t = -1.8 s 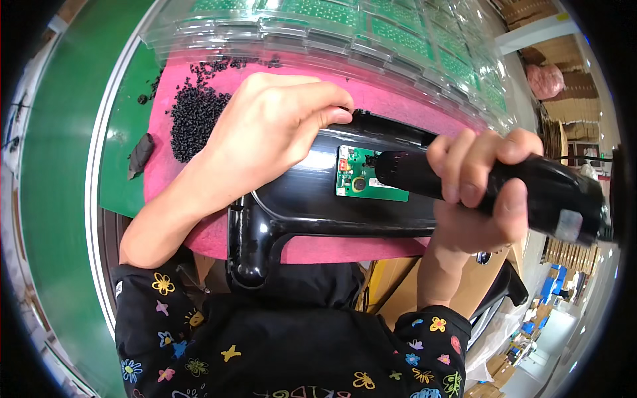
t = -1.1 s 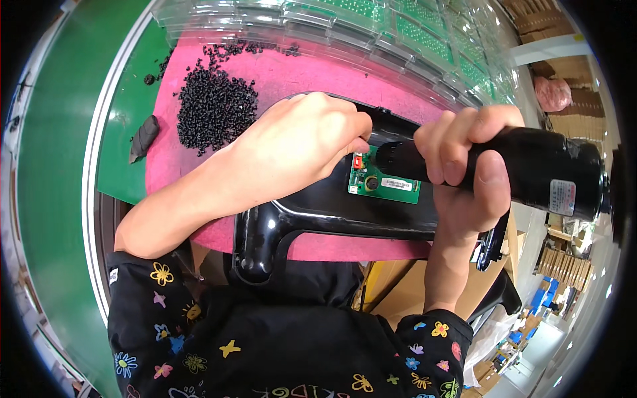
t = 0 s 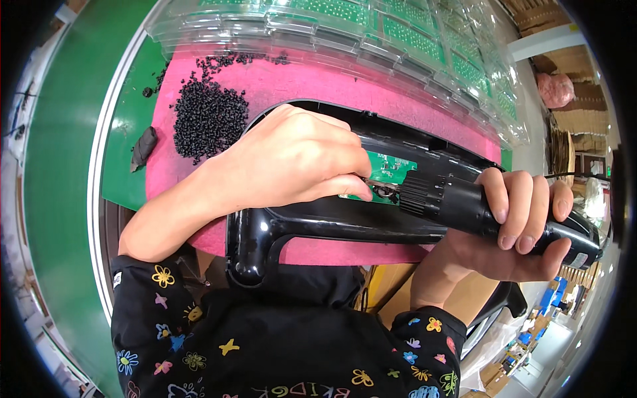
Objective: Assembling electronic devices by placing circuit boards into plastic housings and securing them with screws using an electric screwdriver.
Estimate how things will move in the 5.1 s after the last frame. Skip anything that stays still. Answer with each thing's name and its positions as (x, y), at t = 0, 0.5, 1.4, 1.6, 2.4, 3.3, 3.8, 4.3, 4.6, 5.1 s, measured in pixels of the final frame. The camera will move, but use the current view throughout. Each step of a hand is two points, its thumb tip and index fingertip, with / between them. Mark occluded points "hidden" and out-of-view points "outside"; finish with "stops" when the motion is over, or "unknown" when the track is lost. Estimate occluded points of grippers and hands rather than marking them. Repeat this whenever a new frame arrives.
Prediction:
black electric screwdriver: (483, 211) (487, 220) (465, 226) (465, 227) (462, 217) (484, 224) (509, 215) (507, 222) (504, 205) (502, 156)
black plastic housing: (363, 207) (363, 207) (363, 207) (363, 207) (363, 207) (363, 207) (363, 207) (363, 207) (373, 191) (364, 210)
green circuit board: (383, 174) (383, 174) (383, 174) (383, 174) (383, 174) (383, 174) (383, 174) (383, 174) (375, 180) (366, 199)
left hand: (359, 192)/(353, 170) (353, 164)/(343, 152) (344, 169)/(342, 151) (344, 169)/(342, 151) (346, 173)/(343, 158) (355, 188)/(356, 168) (332, 189)/(356, 163) (338, 192)/(350, 169) (340, 127)/(352, 109) (316, 145)/(301, 134)
right hand: (567, 255)/(569, 209) (521, 262)/(518, 195) (481, 282)/(490, 202) (479, 285)/(489, 205) (424, 264)/(443, 192) (547, 278)/(555, 227) (523, 230)/(524, 188) (491, 242)/(501, 195) (526, 214)/(510, 177) (523, 224)/(551, 184)

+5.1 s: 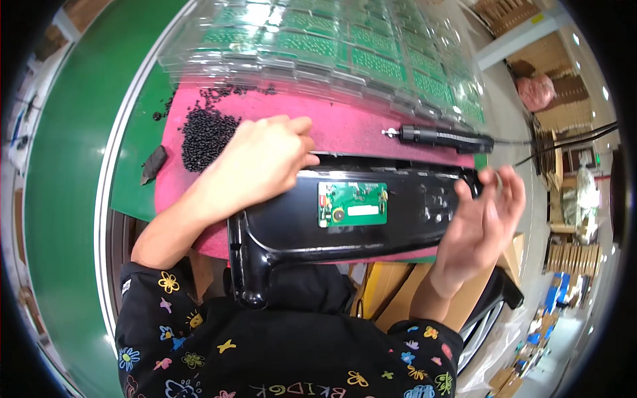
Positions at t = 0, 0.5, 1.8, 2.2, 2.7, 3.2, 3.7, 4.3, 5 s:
black plastic housing: (350, 211) (113, 129) (49, 241) stops
green circuit board: (352, 204) (104, 113) (43, 208) stops
empty clear plastic tray: (338, 50) (338, 50) outside hidden hidden outside outside hidden hidden
left hand: (308, 160)/(296, 152) (75, 200)/(73, 175) (302, 286)/(316, 287) (342, 288)/(351, 300) (381, 321)/(378, 329) (375, 308)/(373, 315) (405, 358)/(412, 371) outside (414, 332)/(447, 315)
right hand: (492, 206)/(515, 168) (497, 222)/(520, 211) (525, 36)/(532, 30) unknown

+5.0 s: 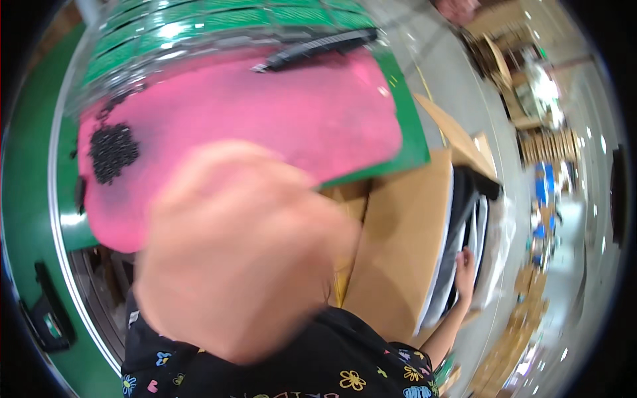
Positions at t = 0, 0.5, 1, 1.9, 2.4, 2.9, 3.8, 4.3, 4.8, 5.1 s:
black plastic housing: (460, 224) (483, 202) (501, 172) (253, 125) stops
green circuit board: hidden (246, 15) (246, 15) (246, 15) (246, 15) (246, 15) (215, 44) (259, 137) (255, 125) (249, 117)
right hand: (460, 254)/(464, 248) (445, 232)/(447, 238) (458, 218)/(471, 212) unknown

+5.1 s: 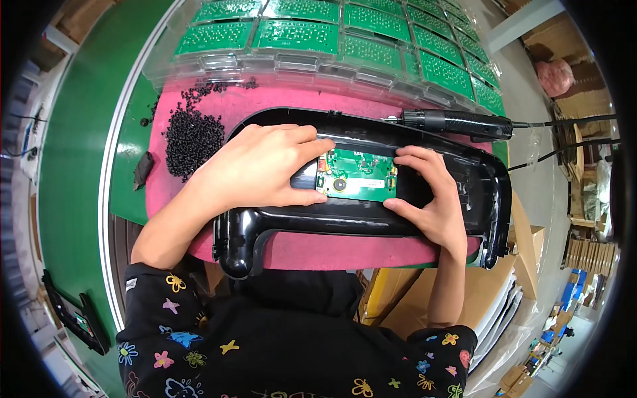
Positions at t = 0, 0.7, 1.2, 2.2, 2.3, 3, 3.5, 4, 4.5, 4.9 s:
black electric screwdriver: (456, 123) (456, 123) (456, 123) (454, 80) (462, 87) (451, 175) (450, 189) (487, 168) (479, 160) (470, 142)
left hand: (314, 196)/(328, 142) (317, 195)/(330, 141) (319, 192)/(330, 139) (229, 95)/(226, 92) (248, 83)/(244, 78) (326, 167)/(328, 154) (329, 172)/(330, 160) (316, 167)/(314, 160) (322, 194)/(317, 181) (318, 187)/(313, 179)
right hand: (391, 203)/(400, 161) (391, 202)/(400, 160) (394, 206)/(402, 149) (450, 66)/(447, 48) (466, 66)/(461, 45) (515, 209)/(515, 153) (510, 240)/(526, 177) (499, 158)/(500, 125) (474, 149)/(478, 115) (439, 126)/(447, 100)

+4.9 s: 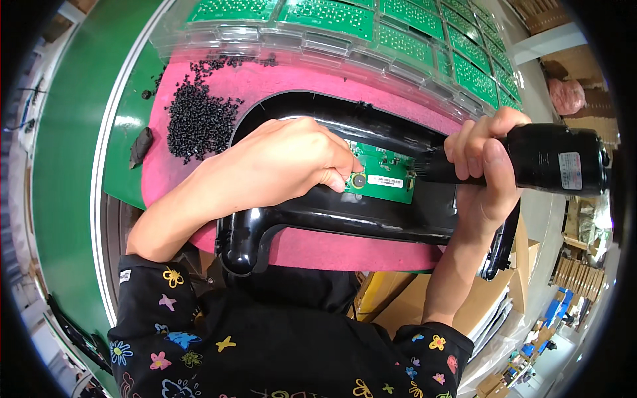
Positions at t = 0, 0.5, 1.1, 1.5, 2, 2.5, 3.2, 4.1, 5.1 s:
black electric screwdriver: (508, 161) (505, 161) (493, 204) (486, 205) (473, 183) (467, 132) (484, 187) (472, 196) (469, 215)
black plastic housing: (376, 184) (376, 184) (376, 184) (376, 184) (361, 195) (359, 196) (363, 199) (369, 192) (369, 192)
left hand: (339, 184)/(334, 175) (344, 184)/(338, 175) (363, 188)/(357, 171) (357, 176)/(356, 157) (345, 138)/(349, 122) (350, 132)/(329, 129) (356, 181)/(347, 162) (349, 138)/(318, 146) (341, 174)/(339, 160)
right hand: (487, 143)/(495, 116) (480, 156)/(488, 124) (543, 238)/(552, 200) (534, 238)/(545, 197) (475, 185)/(498, 146) (409, 125)/(428, 84) (546, 203)/(543, 176) (476, 206)/(487, 155) (420, 241)/(452, 187)

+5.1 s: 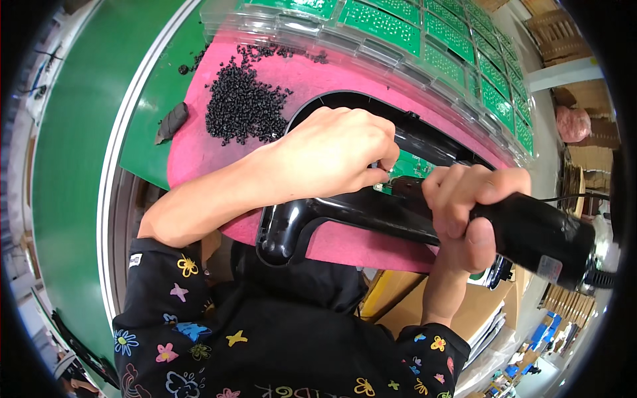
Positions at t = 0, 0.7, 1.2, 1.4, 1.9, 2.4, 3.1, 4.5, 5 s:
black electric screwdriver: (493, 219) (524, 223) (527, 219) (527, 220) (531, 215) (506, 150) (519, 170) stops
black plastic housing: (396, 201) (396, 201) (396, 201) (396, 201) (416, 185) (403, 223) (167, 26) (36, 77) (36, 77)
green circuit board: (406, 171) (406, 171) (406, 171) (406, 171) (411, 177) (396, 211) (160, 14) hidden (51, 128)
black plastic housing: hidden hidden hidden hidden hidden hidden hidden (470, 339) (489, 378)
left hand: (379, 174)/(378, 160) (380, 186)/(399, 158) (373, 180)/(388, 161) (373, 182)/(389, 163) (374, 123)/(390, 101) (362, 163)/(352, 147) (95, 82)/(97, 79) (85, 95)/(88, 72) (126, 81)/(135, 76)
right hand: (470, 231)/(494, 189) (581, 278)/(590, 198) (577, 250)/(567, 197) (570, 260)/(563, 202) (563, 258)/(554, 194) (544, 149)/(545, 146) (527, 307)/(535, 309) (476, 360)/(504, 339) outside/(521, 390)

